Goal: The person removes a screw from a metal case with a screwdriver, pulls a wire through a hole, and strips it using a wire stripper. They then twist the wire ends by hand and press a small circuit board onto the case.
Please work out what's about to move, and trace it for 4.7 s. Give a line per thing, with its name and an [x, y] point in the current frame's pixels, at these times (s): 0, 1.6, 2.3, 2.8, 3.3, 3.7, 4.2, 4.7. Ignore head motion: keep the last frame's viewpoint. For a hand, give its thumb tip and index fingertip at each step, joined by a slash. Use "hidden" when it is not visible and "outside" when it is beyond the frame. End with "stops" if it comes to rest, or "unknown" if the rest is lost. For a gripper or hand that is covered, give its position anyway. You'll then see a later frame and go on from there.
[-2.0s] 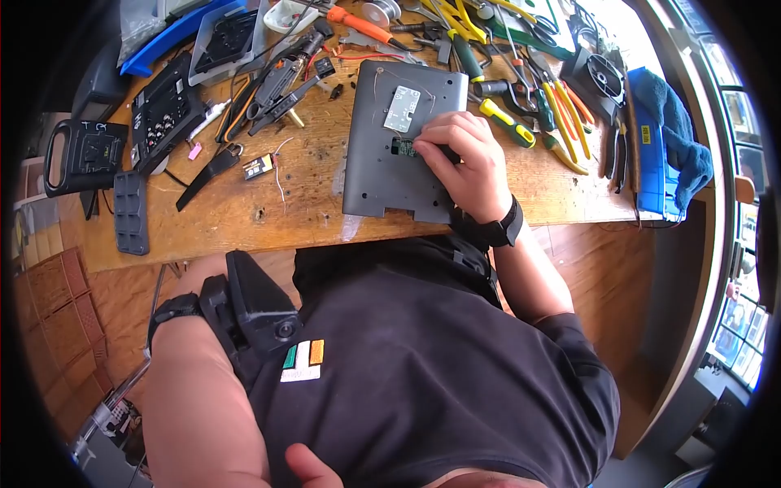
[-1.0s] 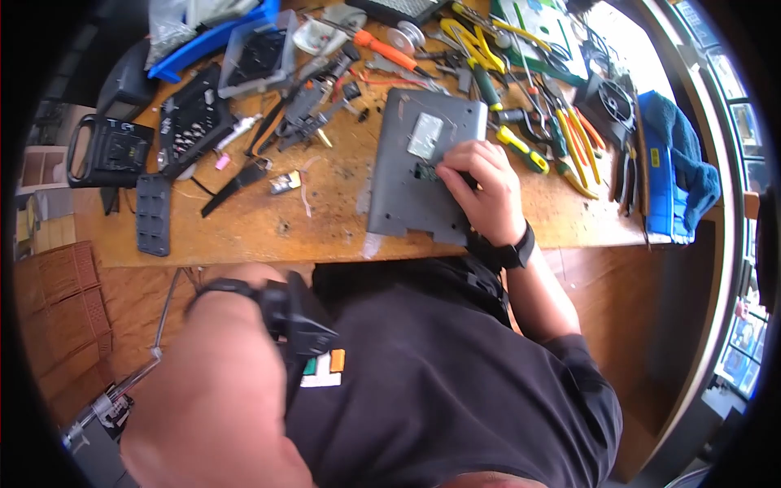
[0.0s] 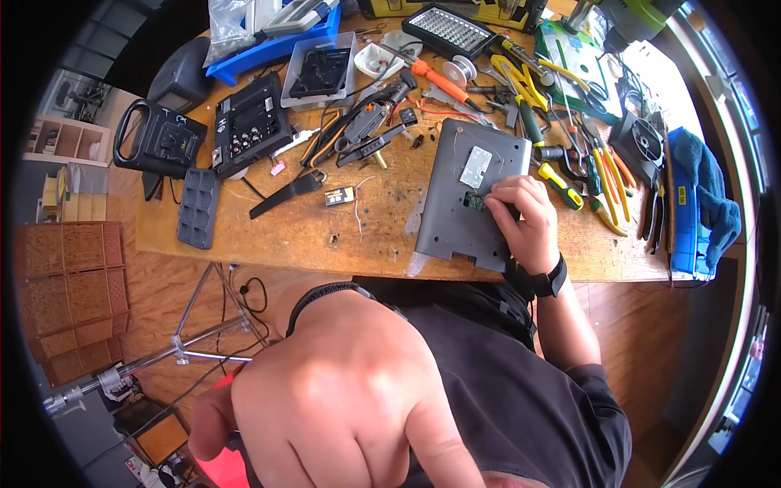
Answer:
thin wire: [483, 196] hidden [484, 194] [484, 195] [483, 197] [486, 189] [485, 176] [486, 179]

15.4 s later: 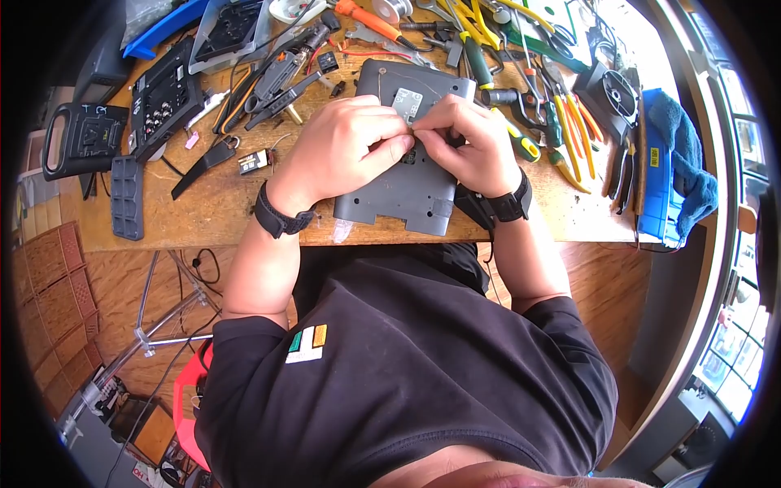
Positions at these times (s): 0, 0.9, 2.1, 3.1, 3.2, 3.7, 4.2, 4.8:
right hand: [421, 138]/[421, 129] [418, 139]/[418, 131] [417, 138]/[419, 130] [423, 136]/[424, 126] [423, 135]/[424, 125] [451, 116]/[454, 111] [468, 93]/[471, 89] [473, 93]/[475, 89]

